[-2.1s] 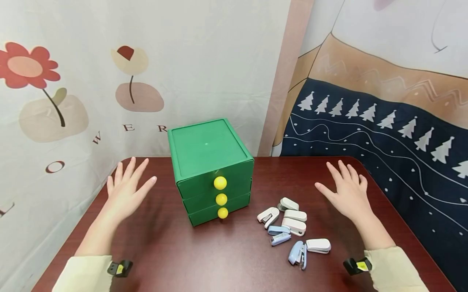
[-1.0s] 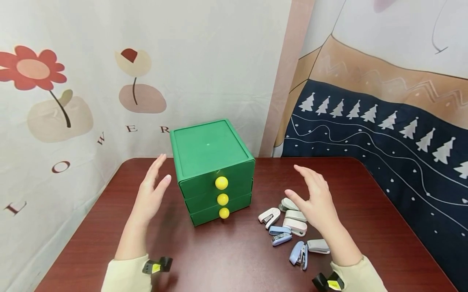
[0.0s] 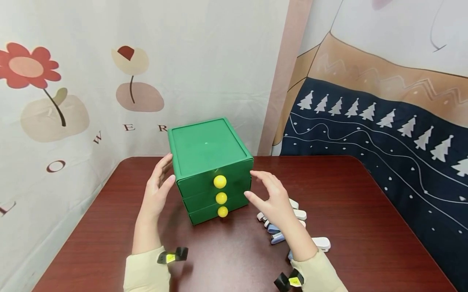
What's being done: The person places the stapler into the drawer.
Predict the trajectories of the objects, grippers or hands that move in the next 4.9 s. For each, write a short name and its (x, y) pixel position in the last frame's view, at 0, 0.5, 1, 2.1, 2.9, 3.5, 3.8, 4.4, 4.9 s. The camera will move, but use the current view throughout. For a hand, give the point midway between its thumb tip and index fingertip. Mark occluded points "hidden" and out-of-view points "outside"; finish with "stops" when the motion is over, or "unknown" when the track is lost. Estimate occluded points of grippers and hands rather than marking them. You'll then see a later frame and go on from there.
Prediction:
green drawer with yellow knob: (217, 179) (217, 179) (217, 179) (220, 188) (225, 200) stops
right hand: (242, 183) (228, 185) (218, 184) (217, 199) (225, 221) (231, 222) (246, 221) (282, 212) (293, 211)

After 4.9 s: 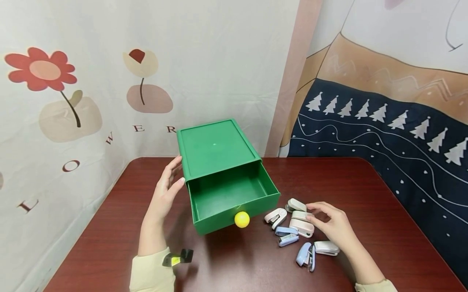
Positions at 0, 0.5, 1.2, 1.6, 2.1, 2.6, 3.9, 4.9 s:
pale green mini stapler: (302, 216) (302, 216) (303, 217) (305, 216) (306, 210) (303, 195) (266, 177) (255, 186)
right hand: (301, 213) (302, 216) (302, 216) (305, 214) (308, 207) (308, 195) (269, 174) (253, 181)

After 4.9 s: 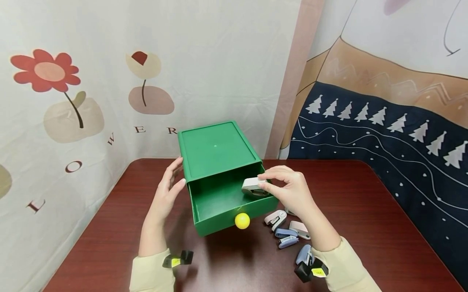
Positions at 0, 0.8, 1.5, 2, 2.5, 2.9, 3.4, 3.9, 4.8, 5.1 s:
pale green mini stapler: (255, 187) (258, 197) stops
pale green mini stapler: (294, 208) (294, 208) (294, 208) (294, 208) (295, 208) (296, 205) (298, 194) (299, 180) (273, 171) (263, 172)
right hand: (253, 182) (278, 181) (286, 198) (288, 204) (288, 207) (290, 202) (292, 193) (294, 179) (269, 171) (259, 172)

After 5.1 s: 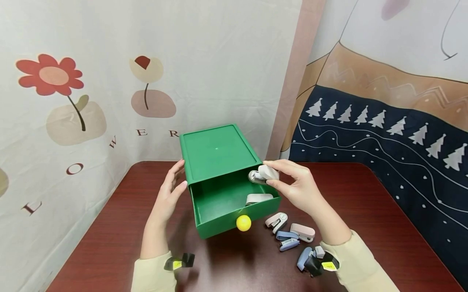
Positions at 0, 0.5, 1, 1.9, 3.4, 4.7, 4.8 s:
pale green mini stapler: (264, 174) (251, 176) (250, 180) (252, 187) stops
right hand: (260, 174) (245, 177) (241, 179) (252, 177) (276, 217) (275, 221) (276, 222)

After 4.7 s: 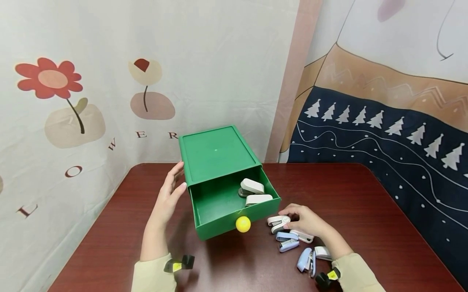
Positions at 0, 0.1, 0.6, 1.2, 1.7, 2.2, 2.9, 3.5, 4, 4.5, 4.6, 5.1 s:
pale pink mini stapler: (279, 223) (279, 223) (283, 219) (291, 211) (295, 201) (296, 188) (274, 183) (247, 189) (239, 193) (240, 199) (234, 202) (227, 211)
right hand: (275, 222) (275, 223) (279, 220) (286, 212) (292, 202) (295, 189) (270, 185) (243, 191) (236, 194) (235, 196) (236, 195) (246, 197)

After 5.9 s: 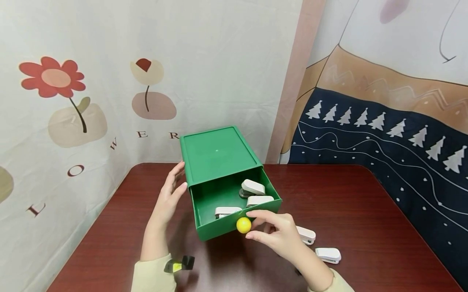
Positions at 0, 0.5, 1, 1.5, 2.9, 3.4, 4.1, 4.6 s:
green drawer with yellow knob: (235, 208) (235, 206) (231, 197) (227, 190) (227, 186) stops
green drawer with yellow knob: hidden hidden (225, 210) (225, 210) (225, 210) (226, 206) (230, 213) (231, 219)
right hand: (241, 228) (235, 228) (229, 208) (223, 193) (225, 207) (225, 209) (230, 220) (234, 231)

